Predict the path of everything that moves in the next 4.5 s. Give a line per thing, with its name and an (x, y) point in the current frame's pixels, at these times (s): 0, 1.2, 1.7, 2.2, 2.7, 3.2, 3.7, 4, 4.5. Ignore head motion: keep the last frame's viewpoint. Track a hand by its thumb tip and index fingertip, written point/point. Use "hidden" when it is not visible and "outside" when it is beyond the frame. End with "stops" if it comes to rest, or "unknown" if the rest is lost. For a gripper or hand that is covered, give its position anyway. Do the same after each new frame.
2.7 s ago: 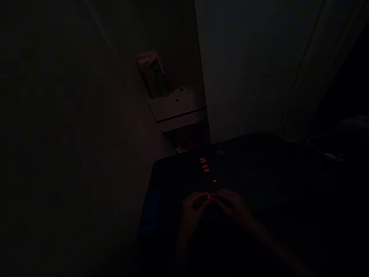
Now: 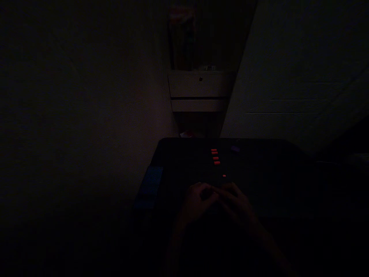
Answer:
left hand: (218, 194)/(217, 194) (214, 188)/(214, 183) (212, 185)/(215, 186) (215, 187)/(218, 187) (214, 185)/(214, 190) (216, 186)/(216, 189) (217, 186)/(216, 189) (218, 187)/(216, 189) (215, 185)/(217, 187)
right hand: (220, 198)/(213, 188) (220, 184)/(214, 181) (216, 190)/(213, 182) (216, 190)/(213, 185) (216, 192)/(213, 188) (215, 192)/(212, 187) (216, 191)/(213, 186) stops

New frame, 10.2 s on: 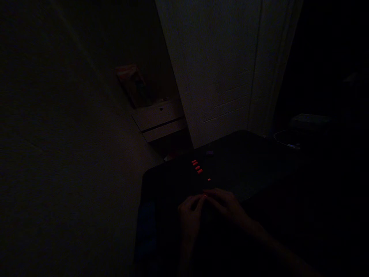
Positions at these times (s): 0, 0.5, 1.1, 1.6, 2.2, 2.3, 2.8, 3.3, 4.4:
small orange piece: (205, 196) (205, 196) (206, 197) (205, 196) (206, 196) (205, 196) (206, 197) (204, 194) (200, 190)
left hand: (204, 197)/(205, 197) (203, 197)/(204, 195) (205, 196)/(205, 198) (205, 196)/(206, 196) (205, 196)/(207, 196) (205, 197)/(207, 196) (205, 197)/(207, 196) (205, 196)/(207, 194) (198, 191)/(200, 191)
right hand: (207, 199)/(202, 193) (208, 197)/(202, 195) (207, 200)/(205, 197) (209, 197)/(205, 197) (209, 199)/(205, 197) (209, 198)/(206, 198) (210, 198)/(206, 199) (209, 196)/(206, 195) (202, 194)/(197, 188)

